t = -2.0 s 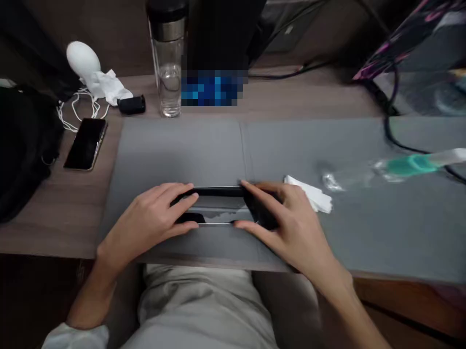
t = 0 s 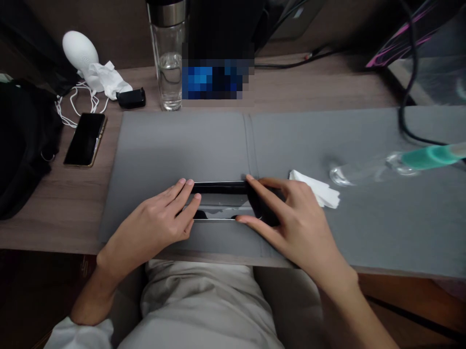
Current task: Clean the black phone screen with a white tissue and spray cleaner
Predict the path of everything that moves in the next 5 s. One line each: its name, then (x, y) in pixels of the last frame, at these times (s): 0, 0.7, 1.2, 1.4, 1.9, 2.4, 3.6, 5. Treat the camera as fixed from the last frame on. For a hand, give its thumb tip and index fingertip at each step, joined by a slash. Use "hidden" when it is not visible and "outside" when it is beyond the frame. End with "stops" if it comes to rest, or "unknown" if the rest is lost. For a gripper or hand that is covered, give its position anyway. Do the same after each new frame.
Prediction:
left hand: (187, 214)/(199, 197) (186, 214)/(198, 198) (194, 217)/(200, 183) (194, 215)/(200, 185) (194, 214)/(197, 186) (192, 211)/(194, 185) (185, 206)/(191, 190) (186, 207)/(192, 191)
right hand: (239, 214)/(247, 173) (239, 214)/(248, 173) (241, 211)/(257, 169) (241, 211)/(253, 172) (240, 211)/(248, 175) stops

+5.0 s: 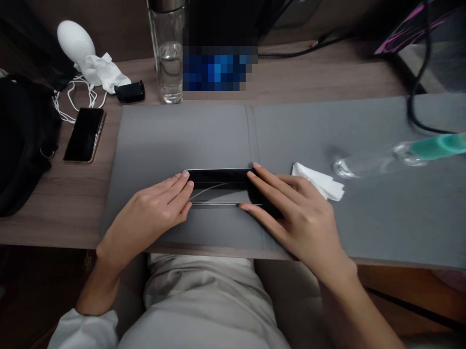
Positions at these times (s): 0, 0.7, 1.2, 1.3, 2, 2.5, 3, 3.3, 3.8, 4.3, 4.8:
left hand: (187, 201)/(193, 185) (187, 201)/(193, 187) (187, 200)/(194, 187) (187, 200)/(195, 187) (197, 209)/(194, 160) (197, 206)/(191, 166) (197, 205)/(190, 170) (198, 206)/(191, 170) (198, 210)/(192, 166) (172, 193)/(181, 188) (172, 195)/(184, 191)
right hand: (243, 203)/(249, 168) (244, 203)/(249, 169) (245, 203)/(251, 169) (246, 202)/(256, 167) (247, 202)/(301, 152) (248, 202)/(295, 152) (245, 202)/(282, 153) (245, 202)/(273, 157) (246, 202)/(270, 158) stops

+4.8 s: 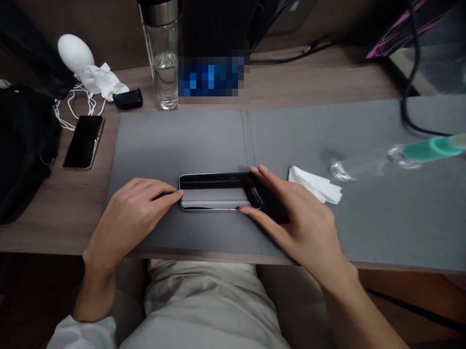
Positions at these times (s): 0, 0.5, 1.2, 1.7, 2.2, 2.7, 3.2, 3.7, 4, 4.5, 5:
left hand: (170, 201)/(182, 196) (188, 213)/(181, 197) (188, 211)/(181, 199) (192, 211)/(191, 180) (190, 209)/(191, 177) stops
right hand: (244, 207)/(262, 166) (244, 207)/(259, 168) (244, 206)/(258, 168) (243, 207)/(253, 171) (243, 207)/(255, 168) (242, 206)/(272, 157) (245, 206)/(268, 162) (246, 206)/(264, 164) (247, 206)/(264, 165) (247, 206)/(261, 166) (245, 206)/(257, 166)

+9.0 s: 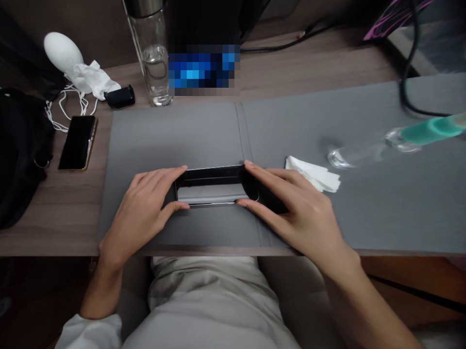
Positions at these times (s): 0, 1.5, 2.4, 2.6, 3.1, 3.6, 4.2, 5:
folded white tissue: (313, 174) (313, 174) (305, 173) (303, 173) (315, 166) (224, 191) (213, 178) (233, 189)
left hand: (189, 202)/(188, 170) (193, 208)/(201, 183) (192, 206)/(200, 185) (192, 205)/(200, 185) (191, 206)/(200, 184) (193, 207)/(200, 185) (197, 208)/(190, 168) (198, 208)/(186, 166)
right hand: (242, 199)/(248, 161) (241, 198)/(244, 163) (305, 175)/(302, 170) (301, 176)/(299, 169) (315, 166)/(311, 159) (226, 215)/(213, 196) (203, 206)/(196, 180) (232, 213)/(217, 183)

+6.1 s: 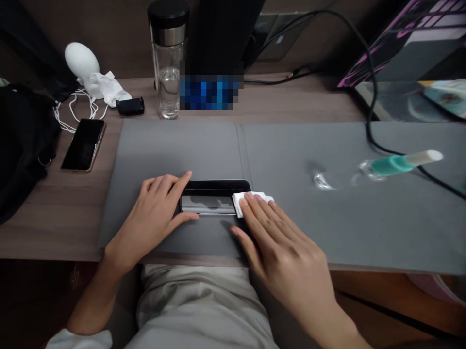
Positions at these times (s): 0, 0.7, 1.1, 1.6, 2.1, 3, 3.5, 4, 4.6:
folded white tissue: (251, 204) (214, 196) (199, 193) (195, 187) (209, 211) (193, 196) (184, 184) (190, 189) (197, 195)
clear spray bottle with teal collar: (366, 171) (366, 171) (366, 171) (366, 171) (366, 171) (366, 171) (365, 191) (305, 234) (223, 215)
left hand: (201, 218)/(190, 175) (201, 220)/(190, 176) (195, 216)/(190, 174) (197, 220)/(193, 169) (202, 228)/(216, 188) (194, 192)/(190, 186) (156, 168)/(178, 153) (156, 165)/(187, 161) (160, 167)/(199, 167)
right hand: (235, 229)/(241, 199) (194, 228)/(195, 190) (180, 238)/(183, 196) (176, 221)/(176, 190) (214, 229)/(197, 217) (414, 198)/(437, 166) (346, 189)/(426, 139) (328, 241)/(296, 169) (223, 219)/(205, 188)

